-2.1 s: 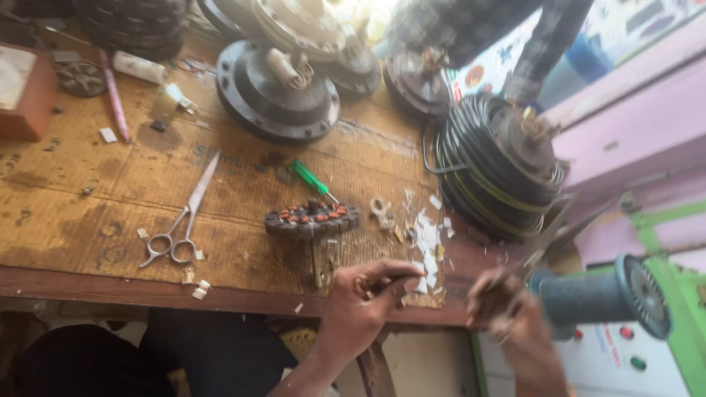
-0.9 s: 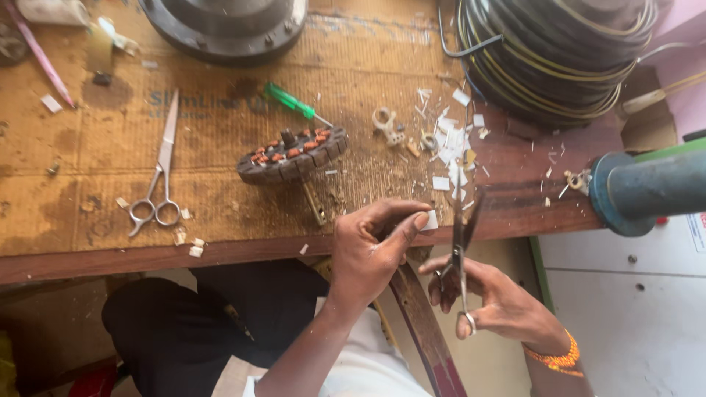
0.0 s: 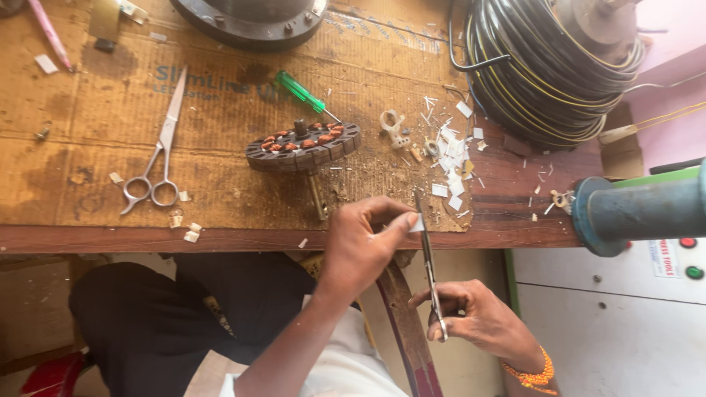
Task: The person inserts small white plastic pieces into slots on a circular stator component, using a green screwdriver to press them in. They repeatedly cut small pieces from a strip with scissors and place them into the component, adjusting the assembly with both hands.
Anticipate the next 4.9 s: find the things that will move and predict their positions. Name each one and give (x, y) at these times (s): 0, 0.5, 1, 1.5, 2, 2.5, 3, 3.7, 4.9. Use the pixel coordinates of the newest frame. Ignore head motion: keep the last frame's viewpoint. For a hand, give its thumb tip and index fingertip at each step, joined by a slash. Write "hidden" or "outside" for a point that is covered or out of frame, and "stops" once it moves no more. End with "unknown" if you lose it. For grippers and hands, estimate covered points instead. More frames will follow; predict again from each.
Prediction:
metal scissors: (428, 262) (510, 200) (504, 203) stops
small white plastic piece: (416, 223) (419, 217) (410, 230) (396, 247) (367, 242) (363, 233) (374, 228) (376, 260) (350, 263)
left hand: (411, 217)/(412, 213) (413, 222)/(418, 209) (399, 233)/(404, 224) (391, 248)/(393, 241) (356, 243)/(352, 243) (364, 234)/(360, 227) (363, 239)/(363, 230) (375, 253)/(364, 254) (356, 277)/(351, 256)
right hand: (432, 332)/(415, 307) (511, 238)/(525, 226) (413, 232)/(419, 219) (400, 248)/(409, 241) (376, 243)/(378, 231) (377, 240)/(373, 225) (376, 234)/(382, 224) (373, 258)/(386, 256) (356, 269)/(361, 257)

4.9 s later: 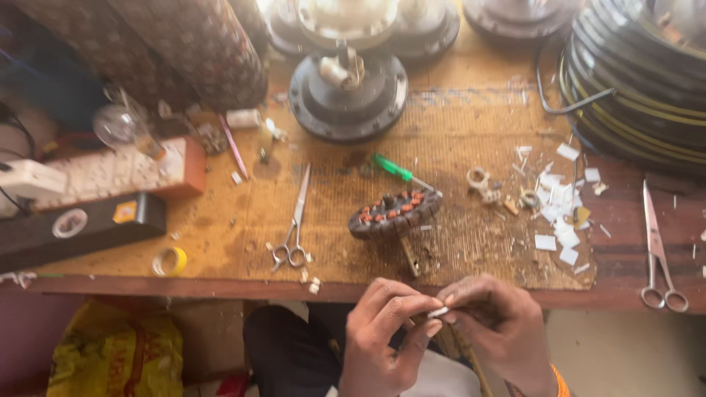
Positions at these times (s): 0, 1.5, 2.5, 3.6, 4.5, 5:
circular stator with copper coils: (394, 214) (396, 212) (400, 217) (399, 217) (403, 231) (410, 228)
small white plastic piece: (438, 312) (418, 236) (412, 244) (398, 221) (398, 231) (398, 231)
left hand: (438, 323)/(431, 304) (392, 225)/(382, 201) (387, 218)/(388, 191) (392, 223)/(387, 200) (391, 239)/(394, 209) (386, 244)/(379, 216)
right hand: (450, 319)/(454, 307) (430, 230)/(428, 231) (419, 236)/(419, 233) (419, 219)/(404, 212) (418, 236)/(407, 226) (415, 234)/(400, 227)

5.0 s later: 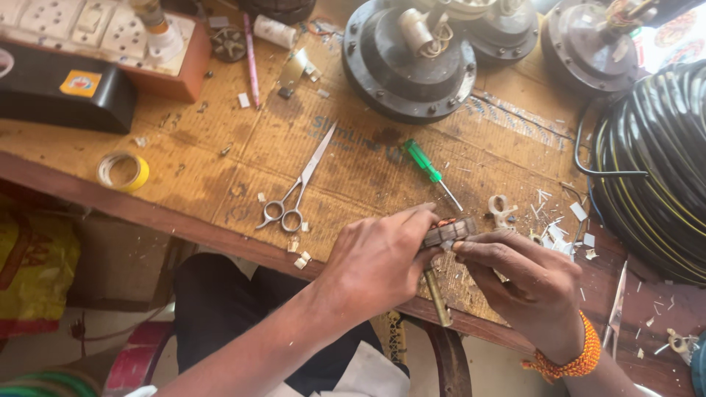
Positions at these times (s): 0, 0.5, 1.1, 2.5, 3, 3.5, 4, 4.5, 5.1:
circular stator with copper coils: (435, 237) (438, 230) (439, 223) (426, 217) (427, 247) (427, 235) (423, 237) (434, 239) (437, 238)
left hand: (425, 253)/(428, 219) (441, 244)/(423, 233) (443, 238)/(423, 229) (422, 240)/(419, 222) (405, 253)/(438, 221) (418, 262)/(442, 206) (414, 263)/(419, 223) (429, 250)/(439, 224) (443, 251)/(443, 228)
right hand: (464, 256)/(457, 244) (465, 250)/(461, 237) (461, 248)/(457, 229) (442, 243)/(439, 229) (434, 259)/(447, 246) (447, 250)/(459, 214) (443, 263)/(454, 235) (436, 259)/(455, 227) (446, 246)/(460, 230)

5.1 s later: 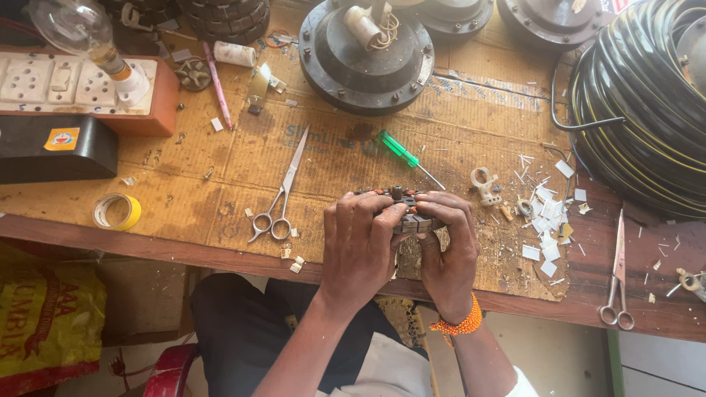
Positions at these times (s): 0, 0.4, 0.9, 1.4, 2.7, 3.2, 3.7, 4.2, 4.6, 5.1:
green screwdriver: (411, 160) (411, 160) (411, 160) (411, 160) (493, 256) (470, 251) (482, 261) (548, 299) (531, 241) (491, 253)
left hand: (410, 227)/(402, 205) (407, 236)/(386, 200) (404, 227)/(389, 200) (418, 234)/(395, 205) (406, 235)/(405, 208) (403, 229)/(401, 207) (400, 227)/(404, 208) (407, 236)/(404, 211) (419, 236)/(400, 213) (423, 240)/(401, 216)
right hand: (415, 222)/(422, 205) (416, 231)/(427, 196) (413, 224)/(422, 211) (478, 217)/(465, 189) (476, 258)/(494, 247) (445, 255)/(448, 248) (442, 256)/(451, 249) (500, 303)/(520, 286) (519, 233)/(548, 219) (492, 263)/(493, 232)

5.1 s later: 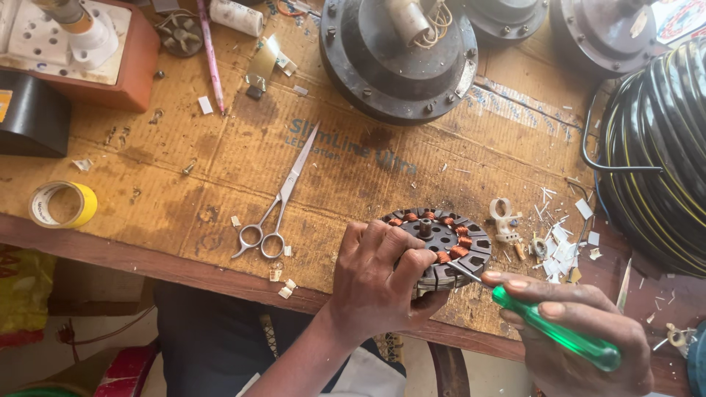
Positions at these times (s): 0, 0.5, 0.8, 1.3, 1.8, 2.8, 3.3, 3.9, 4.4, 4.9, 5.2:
circular stator with copper coils: (432, 249) (434, 248) (449, 258) (419, 270) (426, 278) (436, 277) (436, 279) (428, 281) (430, 276) (419, 282) (405, 278)
green screwdriver: (524, 311) (499, 292) (684, 372) (546, 328) (523, 340) (511, 306) (488, 322) (526, 292) (492, 301) (521, 235) (459, 219)
left hand: (448, 284)/(431, 258) (445, 283)/(416, 268) (453, 276)/(447, 238) (397, 275)/(418, 226) (412, 252)/(447, 238) (430, 274)/(456, 232) (424, 265)/(453, 241) (413, 276)/(433, 239) (421, 264)/(440, 236) (397, 271)/(419, 242) (396, 268)/(412, 234)
right hand: (540, 342)/(552, 310) (490, 303)/(511, 276) (669, 348)/(691, 299) (542, 333)/(567, 323) (511, 341)/(547, 342) (491, 301)/(522, 303) (472, 325)/(472, 299) (509, 299)/(527, 288) (480, 300)/(496, 298) (509, 245)/(520, 217) (495, 224)/(493, 198)

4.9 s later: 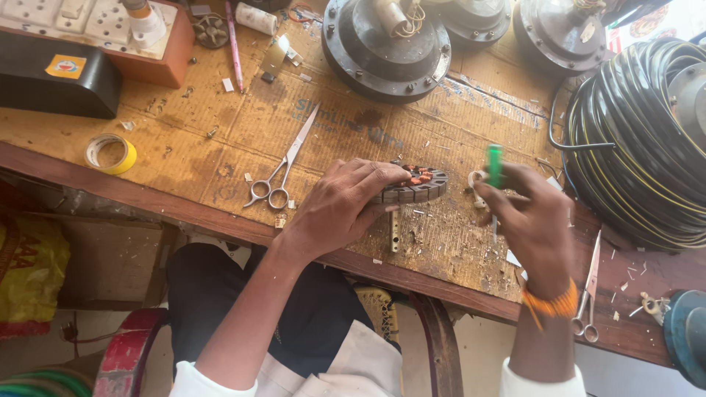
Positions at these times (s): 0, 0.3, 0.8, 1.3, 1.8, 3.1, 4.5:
circular stator with copper coils: (402, 185) (391, 183) (397, 179) (422, 175) (421, 176) (383, 183) (390, 183)
green screwdriver: (494, 187) (444, 184) stops
left hand: (388, 207)/(404, 174) (387, 203)/(399, 168) (381, 202)/(392, 171) (406, 201)/(411, 169) (391, 201)/(368, 147) (347, 210)/(359, 177) (424, 314)/(436, 292)
right hand: (481, 185)/(490, 166) (468, 168)/(466, 150) (423, 204)/(401, 155) (437, 199)/(436, 155) (557, 250)/(559, 236) (589, 233)/(572, 212) (444, 320)/(450, 311)

